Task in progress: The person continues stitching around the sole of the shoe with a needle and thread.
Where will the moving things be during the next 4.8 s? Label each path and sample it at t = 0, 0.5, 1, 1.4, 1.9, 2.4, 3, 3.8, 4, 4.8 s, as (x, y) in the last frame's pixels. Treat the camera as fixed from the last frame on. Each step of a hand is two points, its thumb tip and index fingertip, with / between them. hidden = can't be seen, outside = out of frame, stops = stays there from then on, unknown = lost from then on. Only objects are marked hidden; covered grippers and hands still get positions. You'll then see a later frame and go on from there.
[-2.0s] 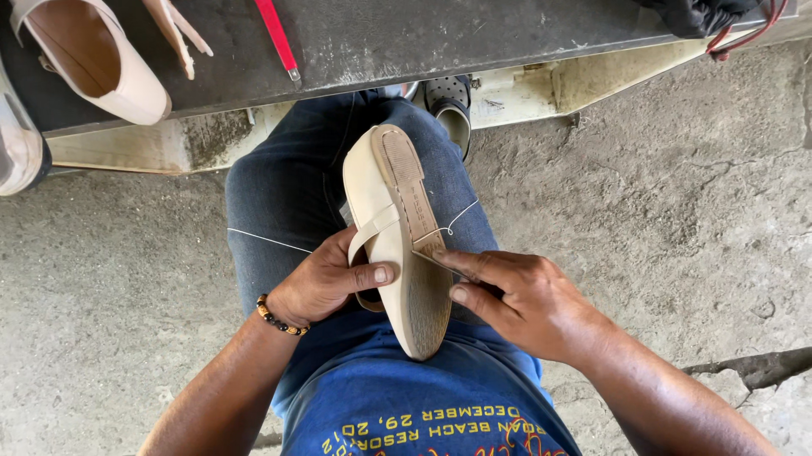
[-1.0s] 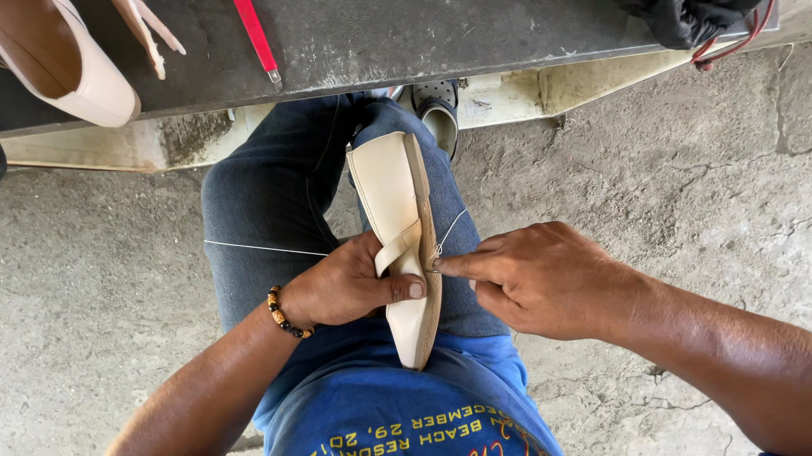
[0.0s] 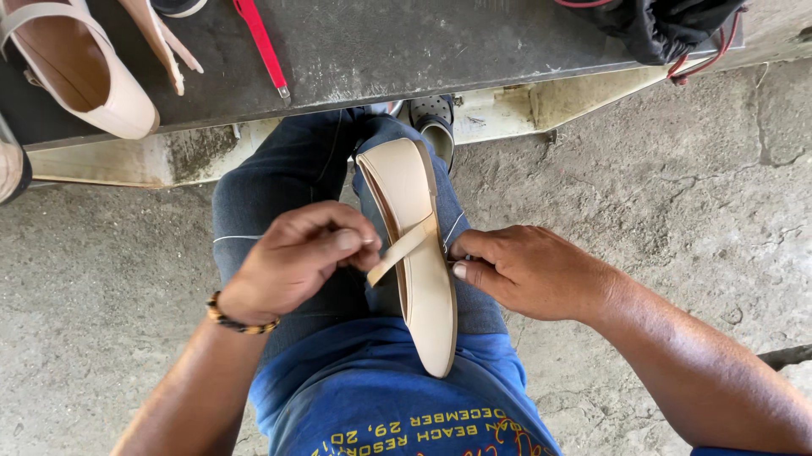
cream flat shoe with strap: (417, 253) (419, 250) (417, 249) (394, 252) stops
stitching awl needle: (454, 261) (453, 258) (451, 257) (446, 261) (440, 249) (446, 252) (453, 262) (447, 250) (450, 257) (566, 236)
white thread: (453, 228) (454, 227) (453, 227) (444, 235) (435, 235) (445, 238) (439, 237) (444, 239) (445, 243) (472, 233)
left hand: (353, 240)/(367, 243) (386, 263)/(389, 254) (406, 268)/(419, 258) (412, 292)/(414, 250) (299, 204)/(288, 220) (398, 270)/(393, 244) (395, 269)/(395, 255) (398, 271)/(397, 256) (398, 270)/(397, 256) (396, 270)/(401, 249)
right hand: (462, 259)/(464, 267) (458, 257)/(459, 264) (452, 257)/(471, 269) (457, 274)/(458, 279) (413, 308)/(437, 286) (466, 251)/(456, 250) (471, 264)/(460, 262) (465, 252)/(454, 250) (468, 257)/(454, 255) (591, 251)/(568, 242)

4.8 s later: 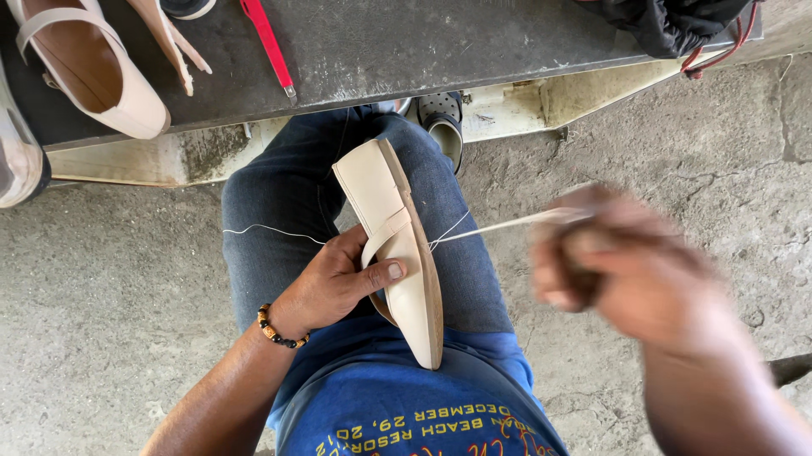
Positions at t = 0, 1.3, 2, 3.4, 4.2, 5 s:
cream flat shoe with strap: (396, 250) (401, 248) (383, 248) (386, 251) (410, 257) (420, 246)
stitching awl needle: (571, 234) (438, 249) (437, 270) (423, 278) (451, 271) (517, 241)
white thread: (476, 232) (440, 251) (434, 239) (434, 239) (434, 239) (462, 232)
left hand: (399, 268)/(405, 247) (347, 236)/(319, 251) (393, 288)/(395, 265) (404, 296)/(410, 280) (399, 256)/(403, 246) (413, 291)/(425, 268)
right hand: (596, 250)/(573, 240) (416, 272)/(450, 265) (468, 294)/(442, 265) (461, 290)/(426, 277) (457, 265)/(450, 273) (455, 265)/(492, 270)

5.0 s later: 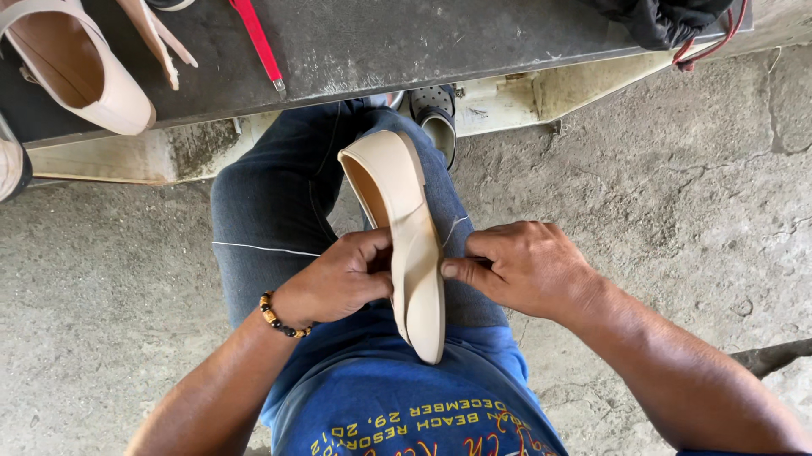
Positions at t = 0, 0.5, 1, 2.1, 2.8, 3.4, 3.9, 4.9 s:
cream flat shoe with strap: (410, 243) (393, 246) (394, 241) (397, 244) (387, 246) (388, 248) (384, 249) (373, 249)
stitching awl needle: (507, 236) (553, 215) (441, 256) (453, 265) (438, 244) (434, 242) (421, 258) (455, 279)
white thread: (452, 228) (466, 253) (442, 243) (447, 246) (426, 251) (327, 257) (434, 221) (413, 270)
left hand: (404, 288)/(416, 264) (391, 283)/(400, 272) (251, 206)/(244, 186) (396, 260)/(393, 263) (388, 261)/(381, 271) (258, 236)/(266, 254) (329, 221)/(296, 232) (357, 273)/(364, 245)
right hand: (446, 262)/(483, 265) (532, 244)/(512, 268) (418, 307)/(443, 290) (478, 271)/(469, 269) (447, 264)/(439, 228) (404, 287)/(442, 260) (399, 282)/(431, 273) (408, 310)/(422, 236)

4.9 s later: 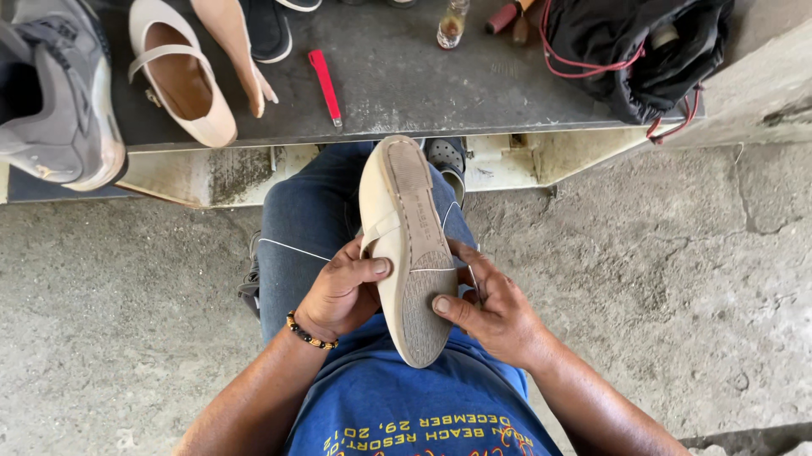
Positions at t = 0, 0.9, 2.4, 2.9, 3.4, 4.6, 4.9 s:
cream flat shoe with strap: (407, 247) (415, 248) (435, 248) (418, 268) (414, 262) stops
stitching awl needle: (473, 279) (469, 267) (479, 263) (465, 278) (455, 281) (447, 302) (445, 303)
white thread: (438, 269) (438, 269) (375, 255) (286, 236) stops
left hand: (392, 264)/(400, 243) (370, 272)/(369, 268) (338, 278)/(328, 244) unknown
right hand: (433, 298)/(446, 244) (450, 331)/(430, 215) (461, 306)/(444, 223) (451, 325)/(429, 241) (428, 321)/(431, 236) (472, 324)/(451, 297) (472, 323)/(448, 297)

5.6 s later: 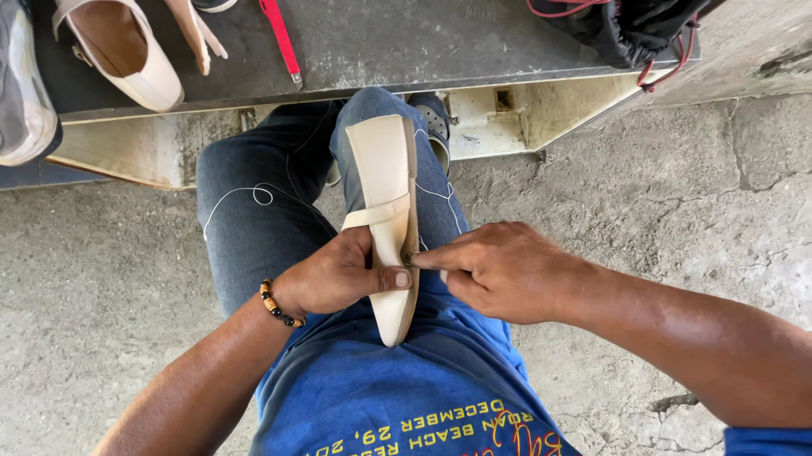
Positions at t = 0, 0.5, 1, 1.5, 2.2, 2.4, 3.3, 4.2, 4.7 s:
stitching awl needle: (414, 263) (443, 244) (445, 242) (475, 234) (519, 222) (437, 247) (441, 238) (441, 255) (462, 241)
white thread: (449, 203) (423, 176) (380, 260) (291, 245) (464, 233) (430, 232) (424, 233) (425, 242) (556, 200)
left hand: (408, 279)/(418, 265) (380, 244)/(385, 232) (348, 277)/(356, 280) (402, 266)/(407, 248) (402, 252)/(401, 247) (376, 259)/(368, 267) (403, 292)/(373, 203) (404, 293)/(375, 205) (401, 290)/(377, 211)
right hand: (449, 271)/(418, 264) (457, 243)/(438, 242) (452, 248)/(452, 249) (434, 244)/(473, 252) (491, 245)/(487, 253) (403, 287)/(432, 271) (455, 246)/(445, 235) (456, 260)/(444, 254) (764, 245)/(745, 276)

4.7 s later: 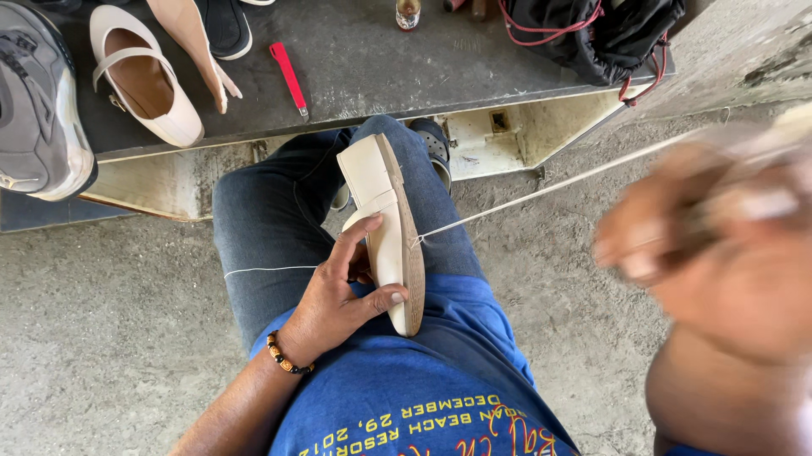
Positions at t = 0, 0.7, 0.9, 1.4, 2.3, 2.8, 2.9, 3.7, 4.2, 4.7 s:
stitching awl needle: (457, 244) (485, 221) (445, 232) (430, 228) (478, 210) (425, 259) (425, 259) (428, 259) (404, 263) (401, 264)
white thread: (533, 196) (440, 244) (427, 238) (423, 243) (448, 234) stops
left hand: (403, 294)/(378, 222) (406, 287)/(381, 262) (406, 285)/(385, 269) (352, 270)/(359, 257) (399, 269)/(398, 252) (395, 272)/(402, 250) (395, 273)/(402, 250) (404, 273)/(407, 247) (373, 283)/(391, 250) (375, 282)/(392, 247)
right hand: (710, 220)/(702, 251) (463, 243)/(442, 243) (436, 251)/(437, 230) (400, 268)/(434, 257) (488, 235)/(478, 224) (450, 277)/(429, 255) (450, 276)/(428, 256) (461, 270)/(434, 254) (438, 277)/(410, 258) (438, 277)/(409, 260)

